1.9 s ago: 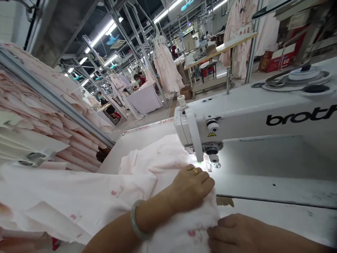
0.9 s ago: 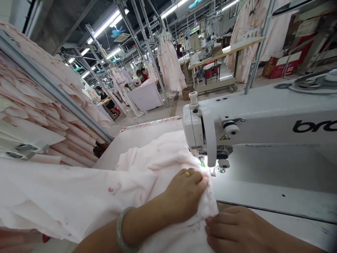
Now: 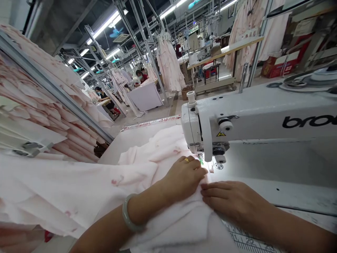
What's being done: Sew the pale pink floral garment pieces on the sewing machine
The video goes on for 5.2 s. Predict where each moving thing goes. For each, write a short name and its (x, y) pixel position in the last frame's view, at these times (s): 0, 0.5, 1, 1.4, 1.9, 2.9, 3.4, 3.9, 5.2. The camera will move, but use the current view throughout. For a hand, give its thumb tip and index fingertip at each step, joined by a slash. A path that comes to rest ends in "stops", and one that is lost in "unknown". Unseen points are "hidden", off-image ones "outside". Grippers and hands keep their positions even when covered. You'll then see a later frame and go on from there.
large pale pink floral garment panel: (134, 181) (135, 180) (136, 181) (135, 177) (133, 178) (132, 177) (132, 175) (133, 174) (133, 172)
left hand: (199, 177)/(203, 175) (206, 177)/(207, 179) (207, 190)/(210, 181) (200, 174)/(203, 170) (203, 184)/(202, 179) (206, 184)/(197, 176) (202, 184)/(203, 183) (199, 188)/(205, 184) (200, 176)/(202, 172)
right hand: (210, 199)/(201, 204) (217, 203)/(206, 205) (214, 198)/(211, 210) (209, 182)/(207, 192) (212, 176)/(205, 178) (214, 188)/(212, 195) (216, 189)/(222, 200) (213, 181)/(203, 176) (212, 174)/(206, 176)

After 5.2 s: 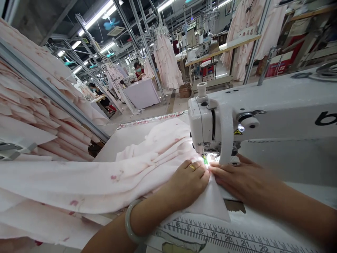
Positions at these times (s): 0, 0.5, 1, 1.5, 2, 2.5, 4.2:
left hand: (205, 177)/(207, 172) (202, 173)/(206, 168) (202, 174)/(205, 170) (196, 174)/(198, 178) (208, 182)/(210, 181) (188, 180)/(197, 178) (212, 185)/(204, 175)
right hand: (219, 175)/(211, 177) (222, 177)/(208, 173) (217, 198)/(209, 199) (222, 213)/(206, 214) (225, 220)/(223, 228) (226, 214)/(209, 210) unknown

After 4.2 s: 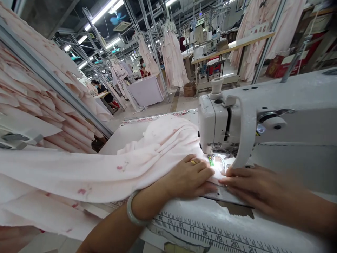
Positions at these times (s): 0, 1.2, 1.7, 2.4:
left hand: (219, 187)/(210, 176) (213, 182)/(212, 183) (214, 185)/(215, 184) (208, 178)/(213, 172)

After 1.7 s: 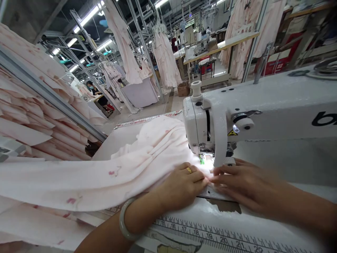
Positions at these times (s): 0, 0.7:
left hand: (204, 183)/(206, 182) (200, 177)/(204, 171)
right hand: (218, 186)/(207, 185) (217, 179)/(203, 170)

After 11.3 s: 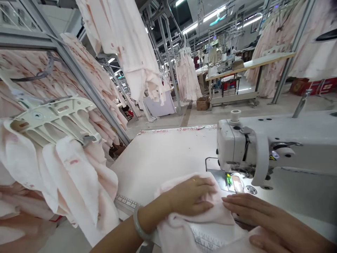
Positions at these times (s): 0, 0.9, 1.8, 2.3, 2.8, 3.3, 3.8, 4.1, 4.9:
small pale pink garment piece with ruffle: (190, 221) (187, 219) (186, 214) (187, 217) (185, 216) (184, 213) (184, 215) (184, 217) (191, 214)
left hand: (212, 206)/(217, 193) (221, 191)/(229, 188) (219, 187)/(226, 180) (220, 192)/(229, 196) (222, 191)/(229, 191) (217, 184)/(226, 184) (212, 182)/(227, 182) (203, 172)/(212, 170) outside
right hand: (249, 237)/(228, 207) (241, 225)/(232, 206) (244, 213)/(235, 201) (246, 208)/(230, 199) unknown

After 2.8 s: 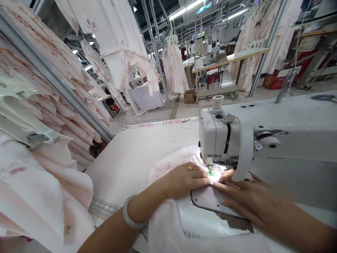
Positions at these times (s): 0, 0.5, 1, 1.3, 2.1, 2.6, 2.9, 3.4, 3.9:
small pale pink garment piece with ruffle: (167, 213) (167, 210) (167, 212) (165, 215) (173, 211) (179, 211) (176, 207) (176, 198) (175, 196)
left hand: (204, 183)/(211, 182) (199, 176)/(208, 175) (195, 174)/(209, 173) (187, 165)/(196, 162) outside (204, 227)/(211, 203) (210, 216)/(217, 197) (209, 195)/(213, 184) (206, 190)/(214, 185)

